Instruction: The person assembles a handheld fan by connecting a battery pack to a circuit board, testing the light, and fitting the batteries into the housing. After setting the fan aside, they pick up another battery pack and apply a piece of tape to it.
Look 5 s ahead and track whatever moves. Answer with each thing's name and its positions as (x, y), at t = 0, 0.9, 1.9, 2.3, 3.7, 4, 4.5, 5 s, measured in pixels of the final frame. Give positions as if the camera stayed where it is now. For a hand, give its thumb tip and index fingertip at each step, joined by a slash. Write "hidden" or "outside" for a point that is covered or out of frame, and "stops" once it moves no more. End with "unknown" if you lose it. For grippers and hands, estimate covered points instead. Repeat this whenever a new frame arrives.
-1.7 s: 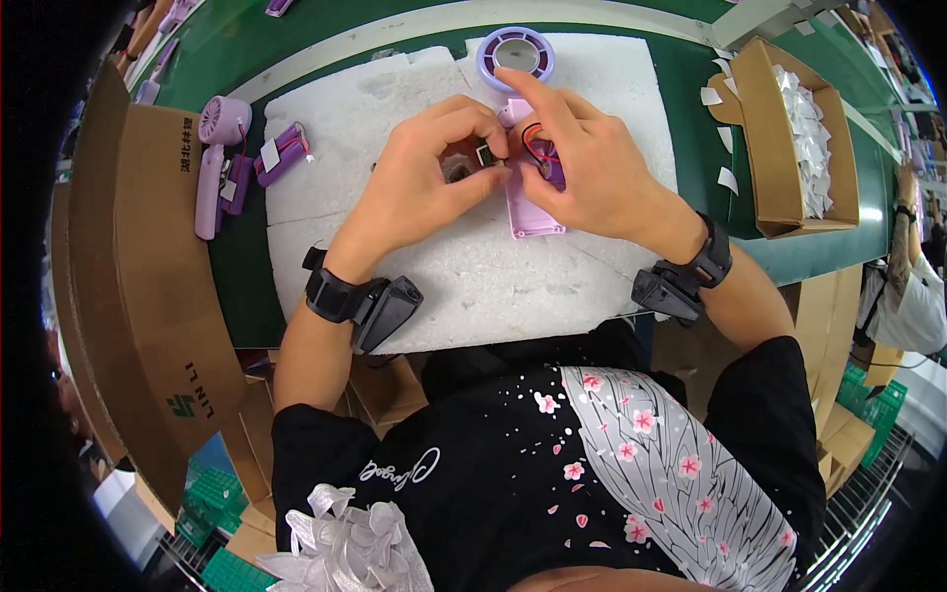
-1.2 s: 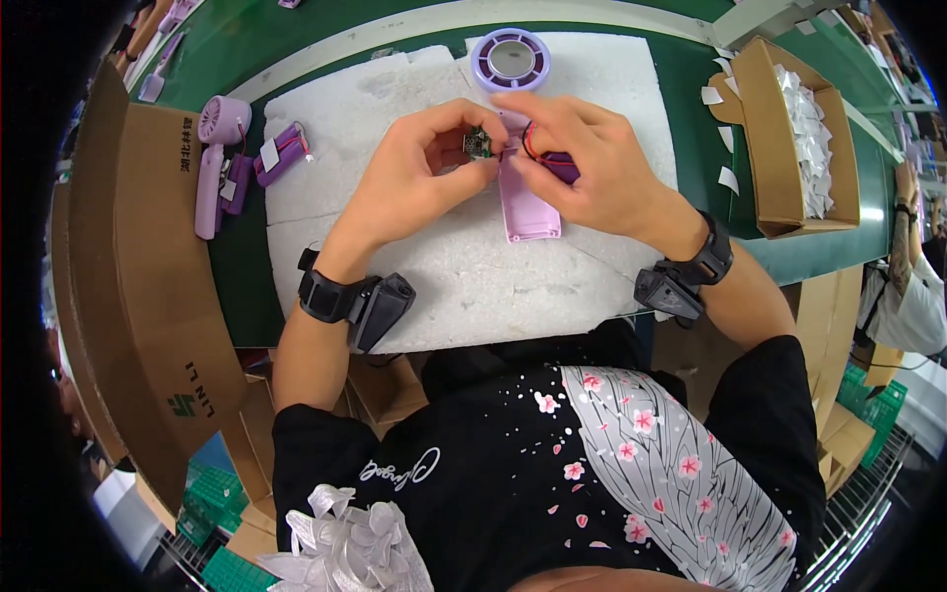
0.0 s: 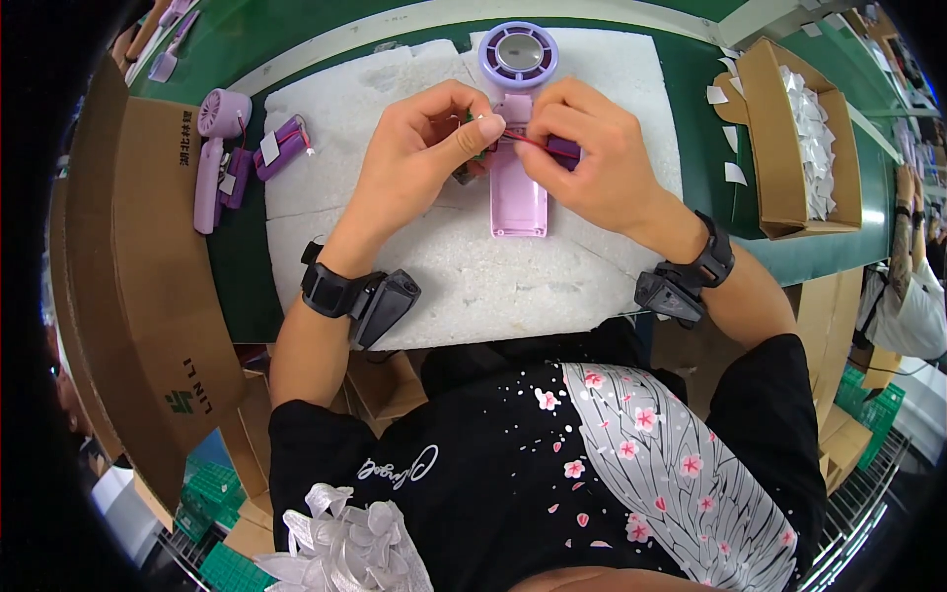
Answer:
purple battery pack: (564, 149) (576, 147) (573, 148) (570, 157) (582, 158) (583, 158) (581, 178) (582, 149)
small green circuit board: (473, 130) (475, 138) (492, 125) (505, 123) (521, 137) (524, 141) (527, 139) (503, 120)
left hand: (498, 123)/(493, 127) (497, 152)/(497, 134) (483, 160)/(488, 118) (482, 148)/(501, 98) (498, 157)/(515, 118) (496, 152)/(518, 114) (497, 141)/(527, 117) (488, 144)/(512, 105)
right hand: (528, 143)/(534, 136) (530, 150)/(525, 141) (528, 158)/(527, 151) (517, 148)/(516, 114) (533, 144)/(539, 123) (534, 144)/(542, 124) (541, 142)/(552, 121) (566, 166)/(556, 115)

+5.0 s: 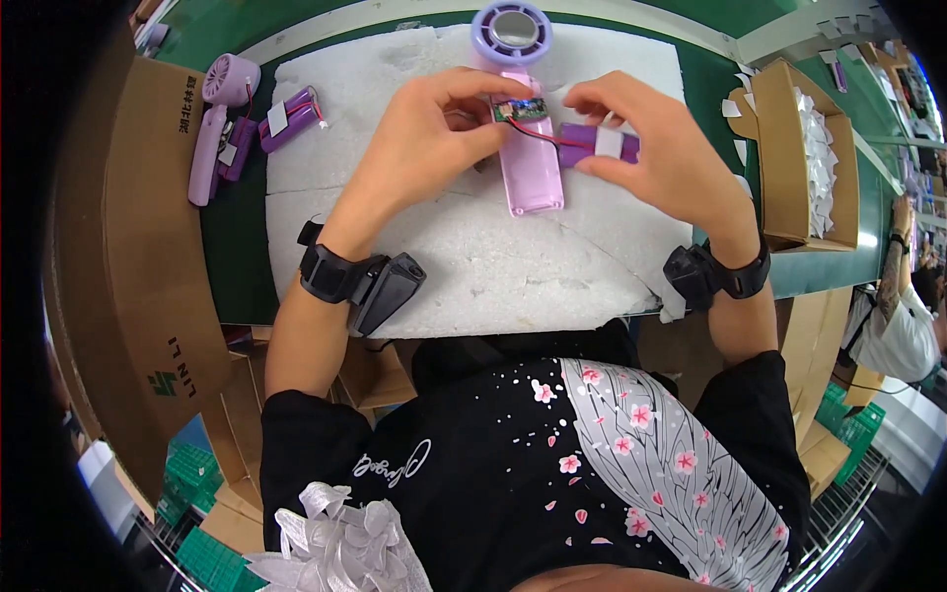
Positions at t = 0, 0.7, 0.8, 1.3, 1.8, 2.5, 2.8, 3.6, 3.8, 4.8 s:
purple battery pack: (598, 145) (584, 142) (585, 145) (576, 138) (592, 133) (583, 168) (585, 167) (533, 166) (532, 161) (540, 177)
left hand: (501, 132)/(529, 96) (492, 128)/(517, 95) (493, 131)/(517, 99) (498, 128)/(519, 97) (501, 130)/(523, 100) (494, 124)/(513, 90) (503, 123)/(517, 86) (512, 115)/(534, 90) (510, 117)/(531, 90) (513, 153)/(529, 104)
right hand: (579, 160)/(574, 109) (600, 150)/(609, 143) (599, 155)/(608, 148) (595, 157)/(601, 145) (693, 54)/(703, 37) (605, 212)/(538, 124) (609, 219)/(546, 113) (552, 213)/(544, 151) (553, 207)/(549, 153) (540, 192)/(531, 137)

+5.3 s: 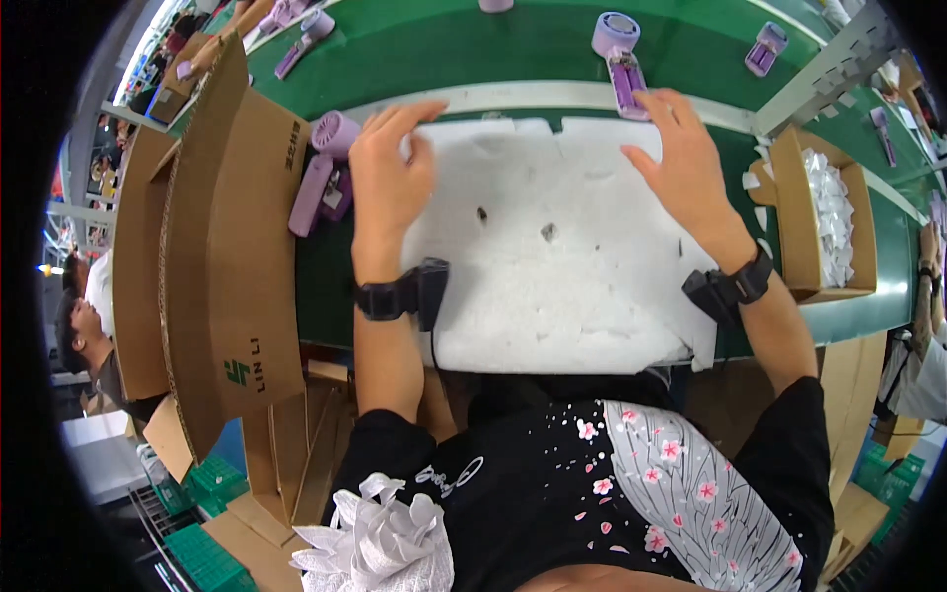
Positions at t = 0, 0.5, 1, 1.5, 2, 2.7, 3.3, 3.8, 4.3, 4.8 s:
lilac handheld fan with open handle: (621, 65) (675, 15) (675, 15) (675, 15) (675, 15) hidden hidden hidden hidden hidden
purple battery pack: (629, 89) (686, 35) (686, 35) (686, 35) (686, 35) hidden hidden hidden hidden hidden
small green circuit board: (621, 61) (674, 13) (674, 13) (674, 13) (674, 13) hidden hidden hidden hidden hidden
lilac handheld fan with open handle: (320, 167) (320, 167) (320, 167) (294, 159) (269, 119) (589, 181) (595, 188) stops
purple battery pack: (388, 164) (387, 154) (585, 204) (562, 201) (599, 194) (617, 178) (603, 221) (597, 228) (615, 204) (632, 194)
small green circuit board: hidden hidden hidden hidden hidden (552, 184) (554, 202) (555, 211) (552, 196) (552, 184)
left hand: (431, 130)/(444, 105) (410, 151)/(418, 131) (495, 167)/(487, 105) (302, 162)/(286, 148) (282, 119)/(266, 104) (562, 188)/(560, 181) (549, 212)/(559, 199) (542, 215)/(567, 195) (550, 212)/(557, 199) (557, 200)/(566, 186)
right hand: (620, 165)/(625, 125) (607, 175)/(606, 155) (550, 220)/(556, 206) (527, 209)/(537, 200) (561, 195)/(567, 191) (583, 190)/(598, 172) (591, 219)/(588, 200) (593, 228)/(585, 208) (579, 206)/(589, 187) (592, 191)/(599, 180)

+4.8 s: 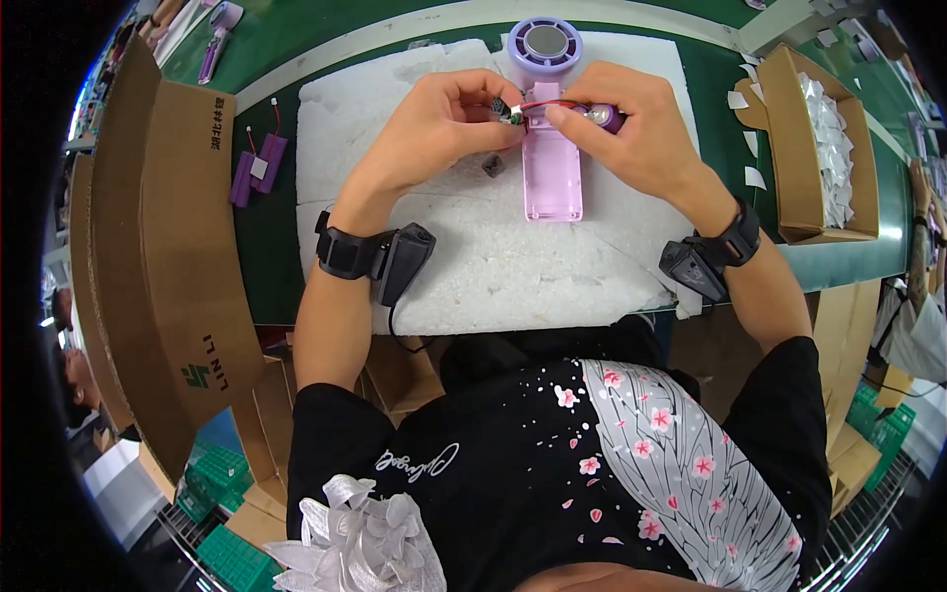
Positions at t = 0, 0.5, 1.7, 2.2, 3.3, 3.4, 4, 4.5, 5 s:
purple battery pack: (601, 117) (595, 130) (595, 131) (594, 135) (599, 120) (599, 120) (597, 112) (602, 112) (617, 120)
small green circuit board: (507, 112) (509, 109) (509, 110) (510, 106) (547, 100) (547, 100) (557, 102) (550, 99) (559, 118)
left hand: (514, 130)/(524, 114) (524, 130)/(532, 98) (517, 136)/(511, 105) (517, 131)/(511, 97) (515, 119)/(529, 89) (515, 120)/(529, 91) (520, 123)/(533, 99) (541, 128)/(532, 87) (544, 139)/(548, 94)
right hand: (555, 117)/(563, 104) (556, 127)/(553, 115) (552, 123)/(559, 118) (550, 124)/(559, 121) (549, 119)/(553, 71) (549, 119)/(552, 71) (549, 116)/(554, 79) (557, 104)/(560, 79) (574, 125)/(569, 103)

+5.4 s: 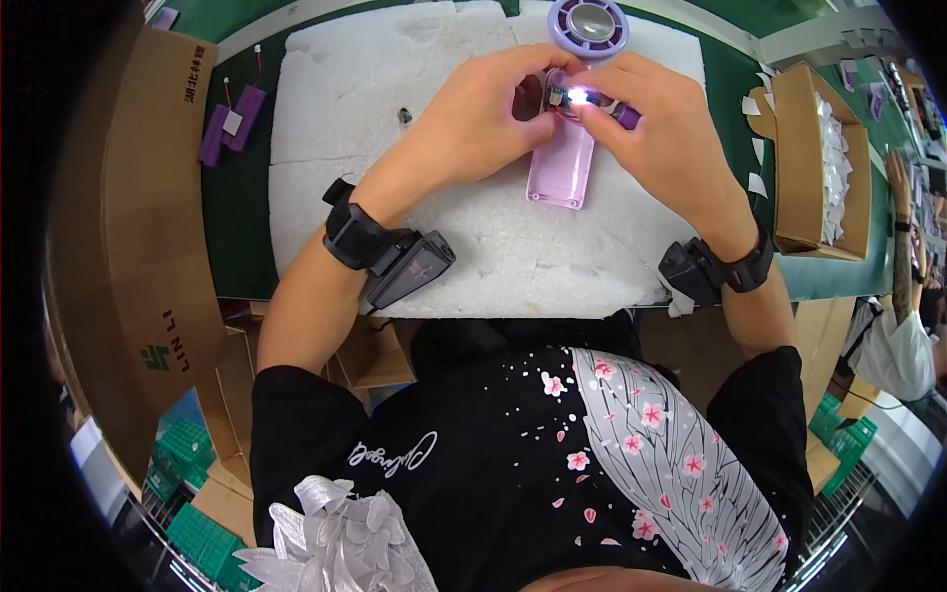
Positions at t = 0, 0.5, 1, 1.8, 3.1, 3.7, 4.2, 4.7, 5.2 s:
purple battery pack: (626, 115) (637, 111) (637, 119) (647, 118) (642, 147) (634, 90) (607, 98) stops
small green circuit board: (571, 98) (578, 90) (579, 100) (574, 99) (589, 112) (539, 65) (535, 72) (532, 82) (539, 80)
left hand: (546, 122)/(572, 73) (551, 120)/(580, 68) (550, 123)/(577, 73) (568, 121)/(591, 75) (562, 108)/(601, 99) (520, 78)/(556, 52) (511, 89)/(546, 64) stops
right hand: (580, 111)/(577, 86) (591, 99)/(588, 77) (591, 107)/(586, 81) (596, 110)/(593, 85) (599, 129)/(611, 93) (628, 110)/(627, 73) (621, 113)/(631, 96) (619, 117)/(630, 114) (624, 110)/(623, 107)

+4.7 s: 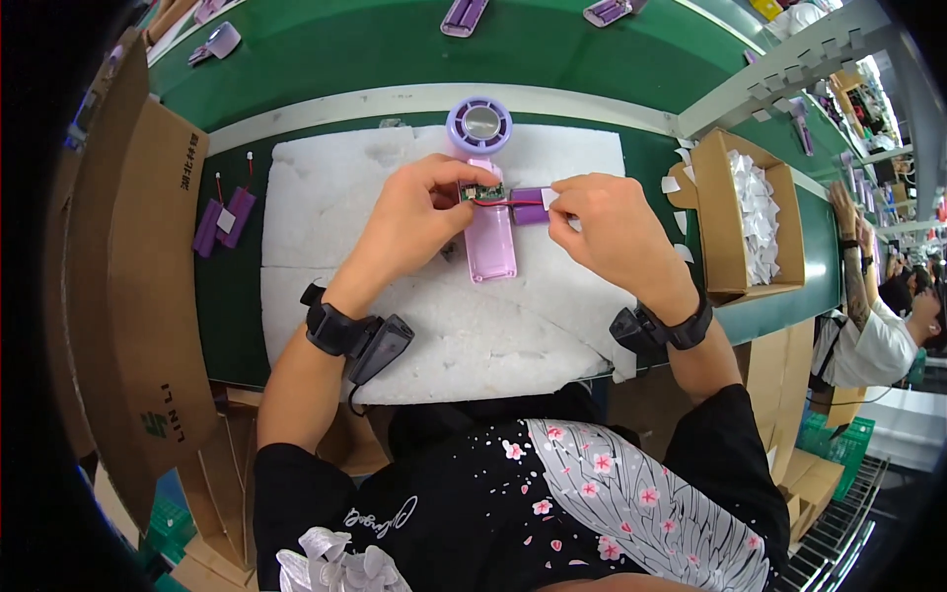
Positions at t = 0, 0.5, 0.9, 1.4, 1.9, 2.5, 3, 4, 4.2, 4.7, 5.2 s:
purple battery pack: (542, 206) (544, 204) (548, 202) (550, 197) (555, 196) (558, 204) (549, 246) (507, 241) (504, 242) (503, 236) (497, 226)
small green circuit board: (482, 192) (488, 190) (491, 187) (494, 182) (497, 181) (496, 183) (491, 189) (502, 190) (501, 189) (501, 187) (487, 180)
left hand: (463, 208)/(490, 181) (467, 205)/(493, 180) (470, 205)/(497, 180) (470, 199)/(498, 175) (476, 197)/(505, 171) (479, 200)/(503, 172) (486, 203)/(501, 173) (480, 192)/(503, 169) (477, 193)/(502, 168) (481, 190)/(507, 167) (487, 221)/(506, 170)
right hand: (557, 216)/(566, 212) (560, 210)/(560, 206) (568, 209)/(568, 203) (565, 204)/(569, 194) (576, 201)/(576, 189) (541, 222)/(537, 187) (571, 290)/(517, 206) (523, 282)/(505, 207) (517, 280)/(503, 211) (517, 274)/(520, 236) (507, 265)/(528, 231)

